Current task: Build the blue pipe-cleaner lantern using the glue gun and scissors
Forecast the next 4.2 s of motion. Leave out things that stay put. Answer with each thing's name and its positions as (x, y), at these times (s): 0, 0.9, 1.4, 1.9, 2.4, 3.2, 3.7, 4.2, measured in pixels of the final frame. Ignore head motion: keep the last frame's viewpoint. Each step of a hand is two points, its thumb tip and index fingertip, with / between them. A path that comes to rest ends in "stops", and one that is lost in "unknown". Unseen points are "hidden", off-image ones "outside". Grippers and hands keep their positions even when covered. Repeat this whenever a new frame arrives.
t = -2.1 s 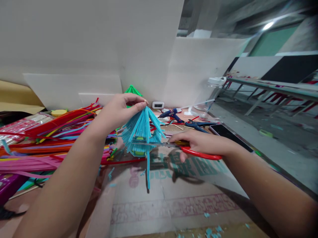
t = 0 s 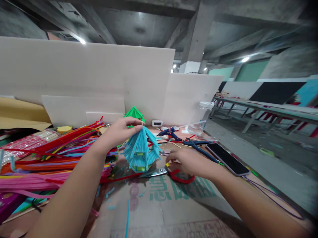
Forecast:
left hand: (144, 126)/(144, 125) (149, 129)/(149, 130) (148, 127)/(148, 126) (149, 127)/(143, 130) (148, 126)/(146, 129) (146, 124)/(147, 124) (145, 123)/(146, 123) (148, 125)/(148, 125)

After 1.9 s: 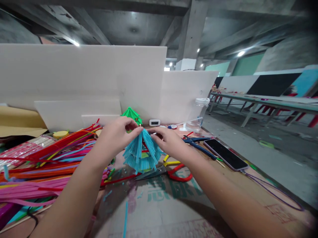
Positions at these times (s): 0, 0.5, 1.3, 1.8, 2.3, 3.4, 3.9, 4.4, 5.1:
blue pipe-cleaner lantern: (143, 151) (141, 150) (136, 151) (136, 150) (136, 151) (139, 152) (138, 150) stops
left hand: (142, 128)/(137, 131) (140, 127)/(139, 129) (139, 124)/(141, 124) (138, 123)/(140, 123) (141, 125)/(142, 125) (143, 129)/(146, 128) (139, 126)/(141, 125) stops
right hand: (151, 135)/(144, 132) (151, 135)/(144, 132) (149, 142)/(143, 143) (158, 128)/(157, 133) (145, 137)/(148, 140) (151, 131)/(150, 134) (152, 142)/(154, 147) (156, 137)/(150, 139) (147, 146)/(146, 151)

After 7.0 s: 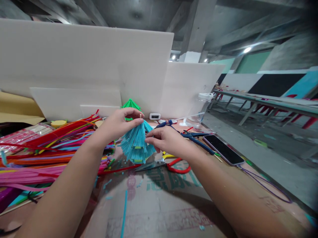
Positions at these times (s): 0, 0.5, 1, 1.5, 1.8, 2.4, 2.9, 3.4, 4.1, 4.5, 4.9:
blue pipe-cleaner lantern: (138, 142) (138, 143) (139, 143) (142, 143) (144, 144) (144, 144) (140, 141) stops
right hand: (146, 140)/(147, 145) (145, 140)/(148, 146) (151, 128)/(155, 134) (154, 126)/(149, 124) (153, 127)/(146, 122) (154, 127)/(146, 123) (149, 141)/(155, 146) (148, 140)/(152, 145) (146, 140)/(149, 138) (148, 131)/(150, 140) (146, 134)/(148, 141)

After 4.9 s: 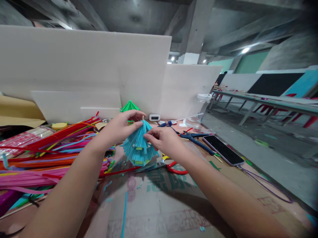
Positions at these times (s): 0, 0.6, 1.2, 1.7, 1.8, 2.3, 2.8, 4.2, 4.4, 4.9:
blue pipe-cleaner lantern: (140, 143) (141, 144) (141, 144) (142, 144) (142, 144) (141, 144) (141, 144) (139, 141) (138, 141) (133, 142)
left hand: (143, 123)/(145, 117) (145, 121)/(145, 117) (142, 120)/(143, 117) (142, 120)/(143, 118) (142, 121)/(143, 118) (143, 119)/(142, 117) (143, 121)/(142, 120) (140, 116)/(138, 118) (141, 116)/(139, 118) (136, 114)/(135, 115)
right hand: (145, 135)/(147, 142) (151, 128)/(148, 127) (150, 131)/(144, 124) (152, 130)/(151, 131) (153, 129)/(151, 131) (152, 130)/(149, 130) (152, 130)/(149, 127) (153, 133)/(150, 129) stops

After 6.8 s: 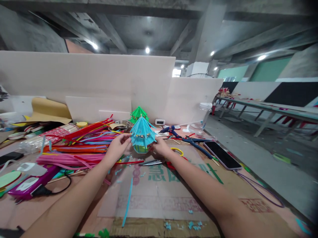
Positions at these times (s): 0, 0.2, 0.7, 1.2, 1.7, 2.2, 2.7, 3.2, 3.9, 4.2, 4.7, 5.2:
blue pipe-cleaner lantern: (142, 135) (142, 133) (144, 131) (138, 137) (151, 133) (158, 134) (160, 136) (156, 135) stops
green pipe-cleaner lantern: (139, 114) (139, 114) (139, 114) (139, 114) (139, 114) (139, 114) (139, 114) (139, 114) (140, 119) (141, 118) (141, 108) (133, 101)
left hand: (133, 139)/(132, 136) (134, 140)/(133, 138) (132, 139)/(131, 135) (135, 139)/(130, 129) (146, 140)/(144, 130) (139, 134)/(143, 133) (134, 126)/(134, 131) (136, 123)/(135, 128) (140, 120)/(134, 116) (139, 117)/(136, 112) (139, 102)/(136, 99) (129, 92)/(123, 87)
right hand: (148, 145)/(149, 144) (147, 141)/(149, 142) (146, 143)/(145, 145) (148, 156)/(145, 156) (163, 145)/(160, 137) (166, 144)/(166, 145) (166, 143)/(167, 144) (166, 140)/(168, 142) (170, 136)/(170, 141) stops

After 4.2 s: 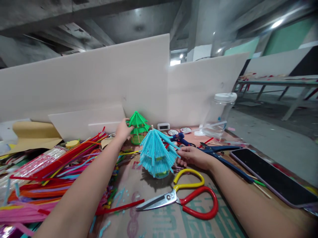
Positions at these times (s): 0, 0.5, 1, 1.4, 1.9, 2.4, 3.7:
blue pipe-cleaner lantern: (158, 153) (158, 154) (159, 154) (160, 155) (158, 154) (157, 153) (171, 156)
green pipe-cleaner lantern: (138, 128) (133, 116) (113, 111) (106, 122) (102, 115) (117, 133) (130, 162)
left hand: (134, 127)/(129, 120) (128, 110)/(124, 105) (102, 100)/(97, 94) (81, 102)/(74, 94) (79, 103)/(73, 95) (107, 129)/(103, 122) (122, 159)/(120, 150)
right hand: (177, 152)/(179, 158) (177, 151)/(179, 157) (177, 151)/(178, 157) (176, 150)/(179, 157) (176, 150)/(179, 156) (182, 149)/(184, 153) (184, 172)/(183, 171)

